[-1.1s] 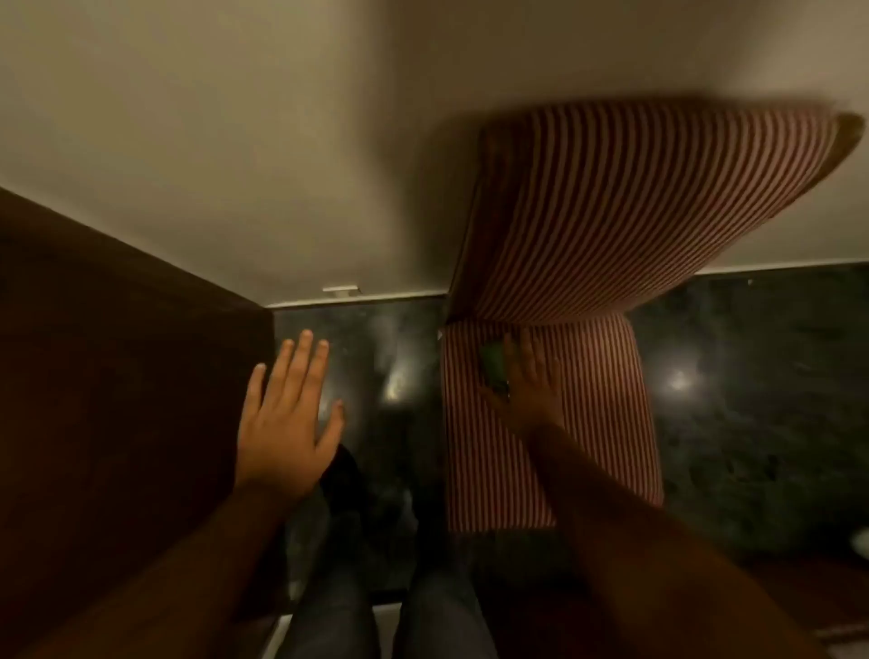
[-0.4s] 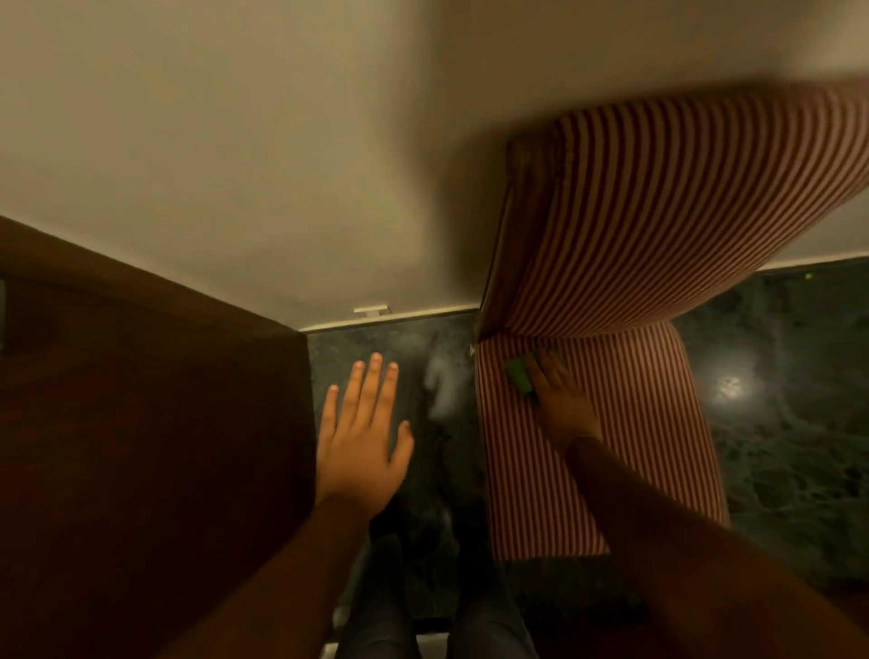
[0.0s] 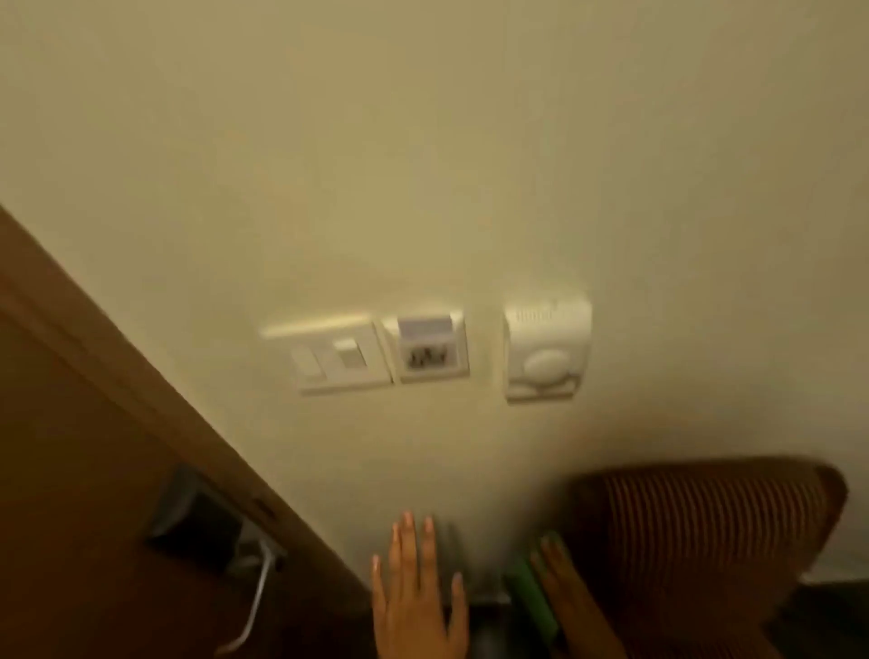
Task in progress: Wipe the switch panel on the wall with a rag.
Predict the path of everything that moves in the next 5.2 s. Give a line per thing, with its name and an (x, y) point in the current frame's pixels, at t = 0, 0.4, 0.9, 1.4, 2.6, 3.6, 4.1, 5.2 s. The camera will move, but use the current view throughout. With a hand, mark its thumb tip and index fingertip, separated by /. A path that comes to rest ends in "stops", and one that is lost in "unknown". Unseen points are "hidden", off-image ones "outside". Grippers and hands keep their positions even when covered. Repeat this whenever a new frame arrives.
green rag: (535, 592) (439, 387) (427, 369) (390, 374) (369, 365) (445, 349) (444, 352) (367, 356)
left hand: (453, 563)/(419, 512) (356, 316)/(293, 229) (318, 176)/(249, 60) (312, 174)/(249, 68) (313, 176)/(260, 77) (314, 170)/(266, 76) (317, 173)/(268, 79) (309, 170)/(266, 87)
right hand: (540, 583)/(517, 536) (441, 431)/(440, 344) (439, 416)/(436, 333) (408, 405)/(393, 342) (375, 395)/(377, 335) (447, 378)/(471, 322) (446, 384)/(471, 325) (374, 384)/(382, 328)

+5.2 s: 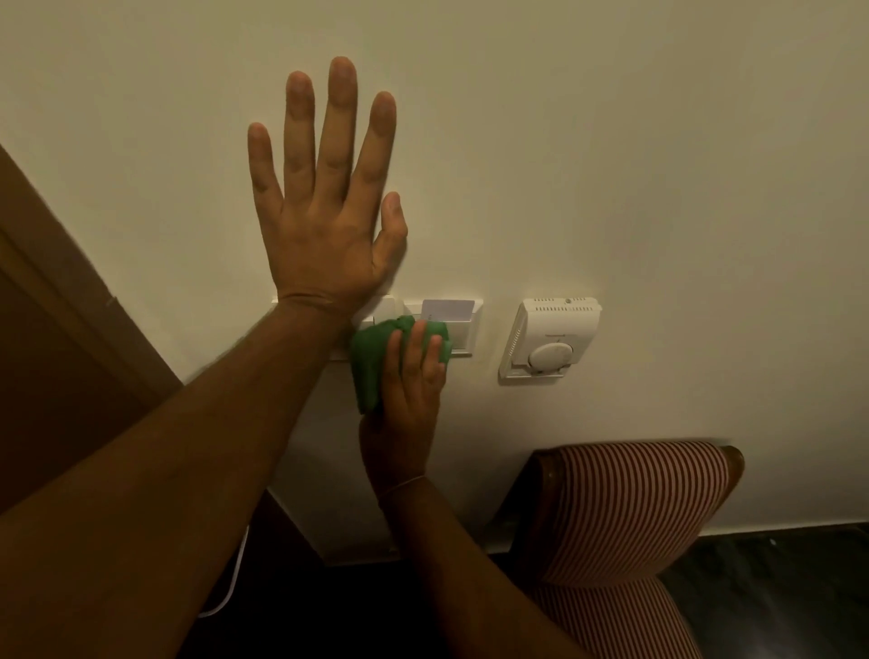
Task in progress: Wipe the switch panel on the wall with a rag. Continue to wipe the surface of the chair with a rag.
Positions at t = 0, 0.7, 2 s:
green rag: (390, 356) (402, 373) (564, 638)
left hand: (379, 182)/(353, 99) (382, 188)/(356, 100) (530, 652)/(513, 602)
right hand: (390, 382)/(409, 331) (412, 415)/(421, 342) outside/(567, 619)

